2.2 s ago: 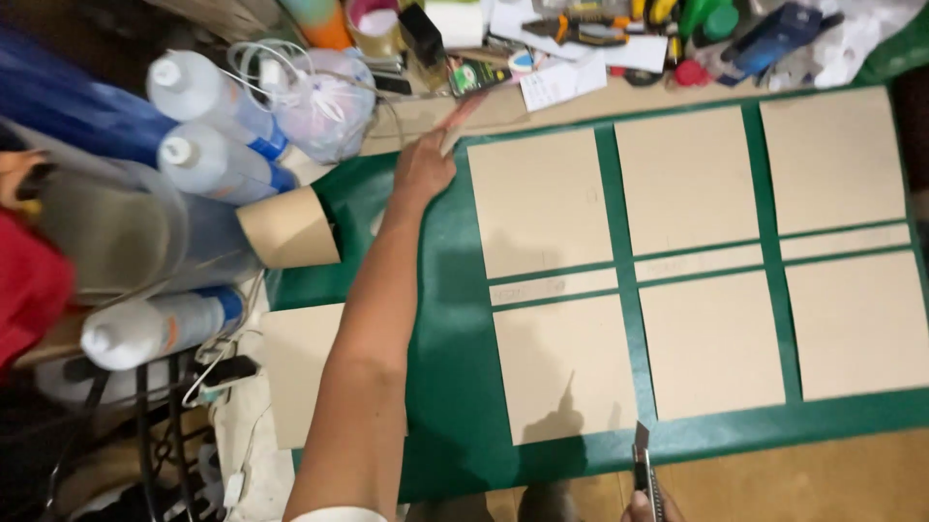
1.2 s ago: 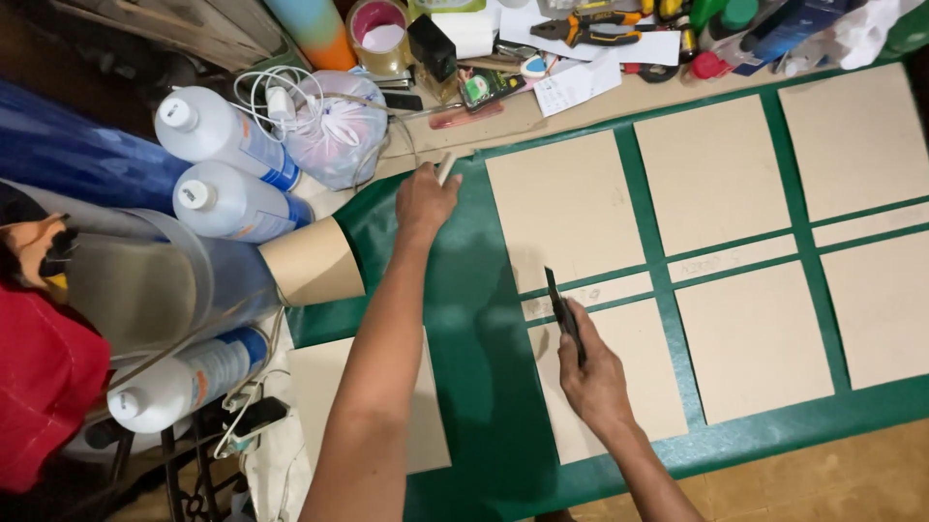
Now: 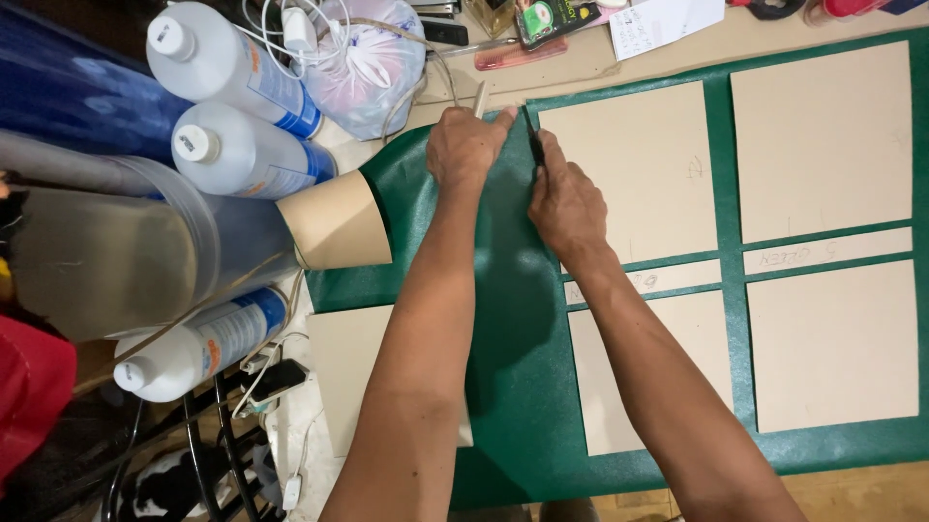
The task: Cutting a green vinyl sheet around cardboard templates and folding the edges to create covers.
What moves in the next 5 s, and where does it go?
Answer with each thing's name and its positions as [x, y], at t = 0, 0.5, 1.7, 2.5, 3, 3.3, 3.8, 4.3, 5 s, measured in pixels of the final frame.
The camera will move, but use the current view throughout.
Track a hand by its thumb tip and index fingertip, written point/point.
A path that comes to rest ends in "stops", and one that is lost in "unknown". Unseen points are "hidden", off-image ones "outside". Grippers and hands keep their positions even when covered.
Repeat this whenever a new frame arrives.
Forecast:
black and silver utility knife: [537, 148] [532, 150] [549, 237] [559, 294] [561, 320] [563, 325] [562, 334] [572, 385] [582, 458]
bunch of narrow cardboard strips: [479, 104] [481, 101] [482, 97] [481, 95] [498, 185] [507, 237] [496, 255] stops
left hand: [501, 110]/[478, 125] [505, 107]/[482, 130] [517, 103]/[476, 125] [517, 104]/[470, 117] [495, 124]/[477, 117] [522, 272]/[505, 270] [535, 291]/[497, 284] stops
right hand: [544, 169]/[542, 131] [538, 176]/[536, 135] [554, 275]/[557, 234] [562, 326]/[567, 286] [563, 358]/[568, 318] [565, 357]/[571, 320] [566, 366]/[569, 327] [575, 422]/[579, 383] [587, 495]/[591, 454]

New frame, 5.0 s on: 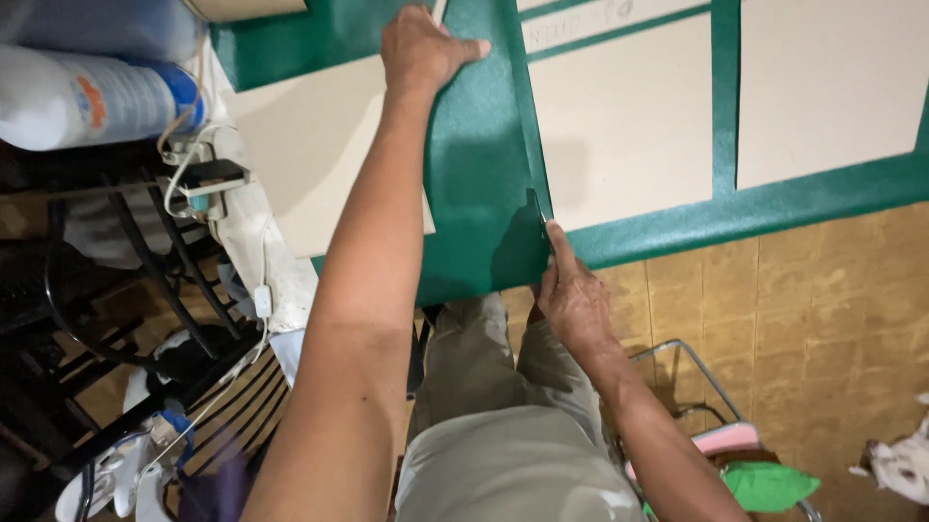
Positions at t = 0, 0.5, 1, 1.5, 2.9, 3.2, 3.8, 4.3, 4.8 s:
black and silver utility knife: [544, 229] [551, 266] [553, 280] [572, 260] [596, 249] [598, 248] [620, 242] [661, 226] [727, 218]
bunch of narrow cardboard strips: [438, 13] [435, 9] [434, 3] [455, 14] [538, 296] [544, 299] [547, 306] stops
left hand: [492, 48]/[445, 40] [488, 46]/[444, 43] [485, 47]/[442, 42] [479, 57]/[460, 52] [538, 254]/[526, 271] [541, 249]/[530, 271] [541, 258]/[531, 277] stops
right hand: [549, 265]/[553, 223] [555, 304]/[559, 265] [559, 318]/[562, 278] [609, 290]/[580, 254] [619, 264]/[586, 242] [620, 260]/[595, 240] [640, 255]/[609, 232] [682, 239]/[652, 218] [745, 228]/[717, 210]

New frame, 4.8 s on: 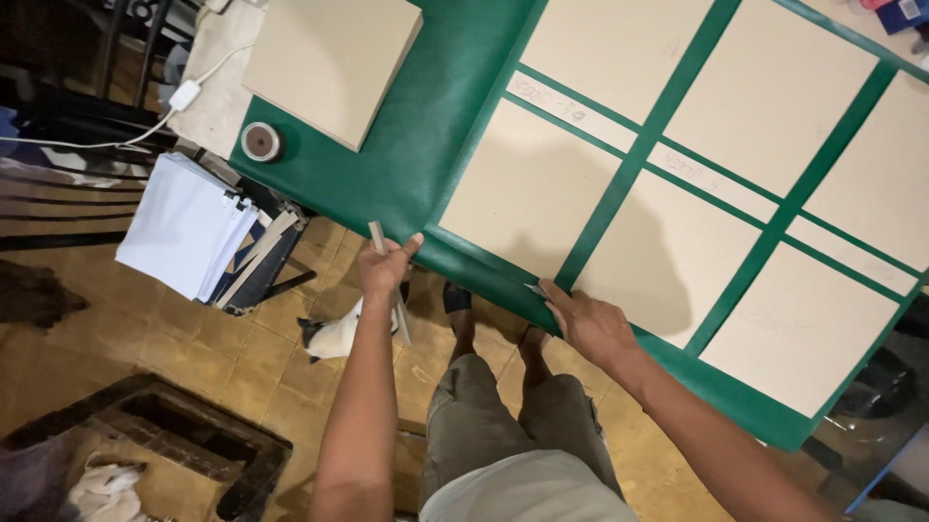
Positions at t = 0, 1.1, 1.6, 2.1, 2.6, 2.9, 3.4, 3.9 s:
black and silver utility knife: [543, 293] [622, 337] [656, 355] [698, 375] [723, 388] [744, 400] [779, 421] [808, 433]
right hand: [548, 306]/[542, 285] [628, 351]/[621, 327] [665, 369]/[656, 347] [706, 392]/[696, 368] [736, 408]/[724, 385] [756, 420]/[742, 387] [791, 441]/[779, 409] [824, 460]/[809, 430]

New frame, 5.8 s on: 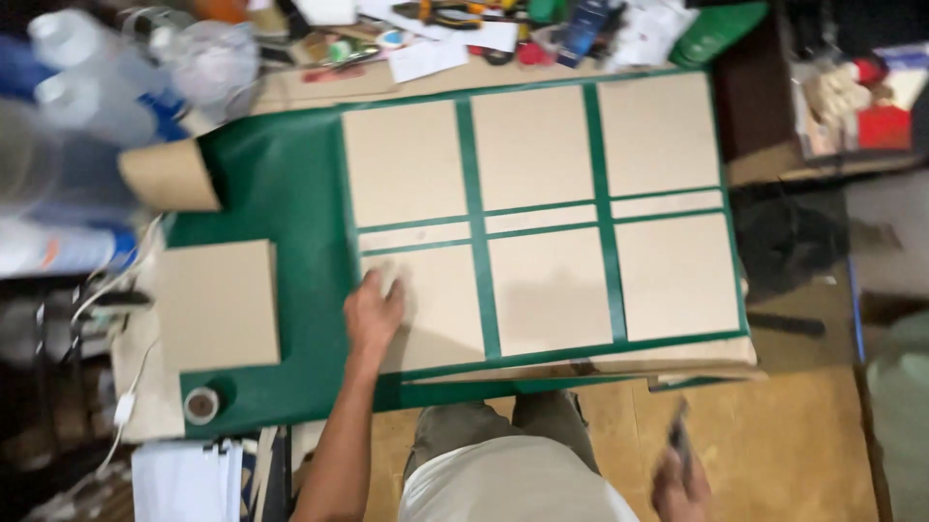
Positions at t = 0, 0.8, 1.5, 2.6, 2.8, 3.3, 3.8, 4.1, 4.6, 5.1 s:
black and silver utility knife: [679, 439] [607, 109] [596, 101] [604, 136] [604, 144] [609, 183] [609, 196] [610, 194] [612, 226] [618, 261]
bunch of narrow cardboard strips: [380, 278] [550, 79] [558, 75] [556, 77] [555, 77] [553, 77] [564, 143] [562, 213] stops
left hand: [397, 279]/[387, 279] [568, 85]/[549, 92] [586, 77]/[554, 91] [588, 72]/[551, 90] [588, 73]/[550, 89] [586, 75]/[548, 89] [579, 154]/[565, 141] [579, 240]/[561, 188] stops
right hand: [664, 439]/[666, 417] [609, 123]/[612, 98] [599, 126]/[600, 100] [608, 158]/[609, 135] [610, 168]/[610, 144] [612, 208]/[616, 179] [611, 220]/[615, 194] [615, 220]/[615, 192] [610, 252]/[621, 220] [620, 286]/[627, 257]

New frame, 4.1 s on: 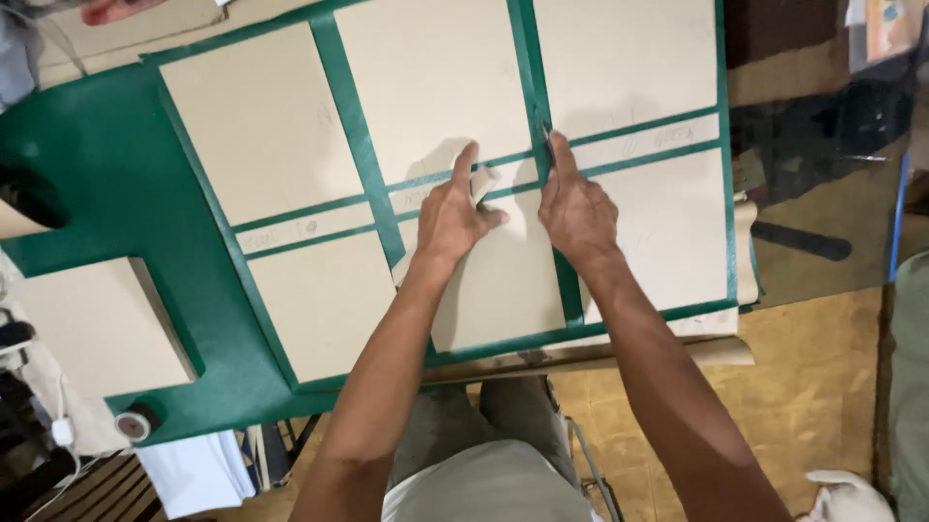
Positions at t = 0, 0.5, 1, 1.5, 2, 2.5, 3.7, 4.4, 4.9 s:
black and silver utility knife: [549, 142] [555, 186] [565, 232] [575, 284] [579, 321] [578, 359] [324, 74] [322, 41] [316, 41]
bunch of narrow cardboard strips: [476, 186] [473, 187] [476, 184] [476, 183] [475, 187] [469, 186] [287, 14] [273, 2] [275, 1]
left hand: [501, 223]/[473, 147] [506, 221]/[473, 151] [508, 222]/[475, 152] [508, 223]/[476, 153] [506, 226]/[475, 155] [502, 225]/[468, 153] [305, 11]/[298, 31] outside/[292, 27] outside/[292, 27]
right hand: [556, 180]/[557, 137] [553, 221]/[567, 177] [568, 263]/[576, 227] [576, 317]/[583, 278] [579, 352]/[586, 316] [604, 389]/[625, 407] [326, 101]/[335, 63] [329, 71]/[333, 31] [327, 84]/[328, 33]

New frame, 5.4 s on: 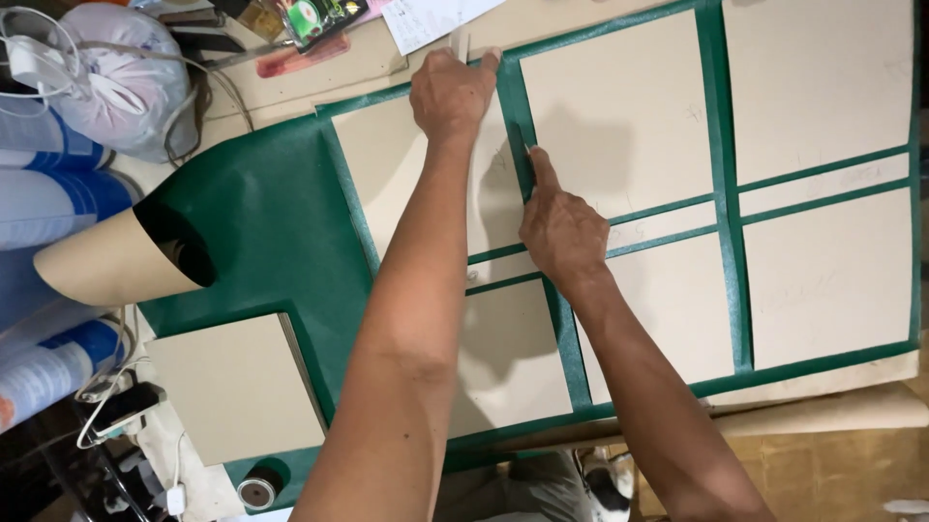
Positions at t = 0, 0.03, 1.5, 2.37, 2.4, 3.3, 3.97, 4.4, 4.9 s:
black and silver utility knife: [528, 154] [529, 155] [546, 251] [567, 330] [567, 332] [586, 411] [601, 471] [434, 450] [349, 376]
bunch of narrow cardboard strips: [460, 51] [460, 51] [468, 260] [472, 260] [474, 260] [475, 266] [468, 256] [405, 356] [223, 411]
left hand: [494, 50]/[468, 75] [495, 50]/[468, 75] [502, 305]/[470, 241] [502, 303]/[471, 247] [503, 303]/[472, 247] [506, 303]/[474, 253] [500, 298]/[469, 239] [434, 354]/[411, 322] [230, 397]/[209, 392]
right hand: [537, 191]/[540, 150] [538, 193]/[541, 153] [552, 284]/[557, 239] [572, 360]/[576, 326] [573, 363]/[576, 327] [590, 446]/[595, 405] [616, 505]/[608, 461] [445, 475]/[445, 444] [350, 392]/[357, 368]

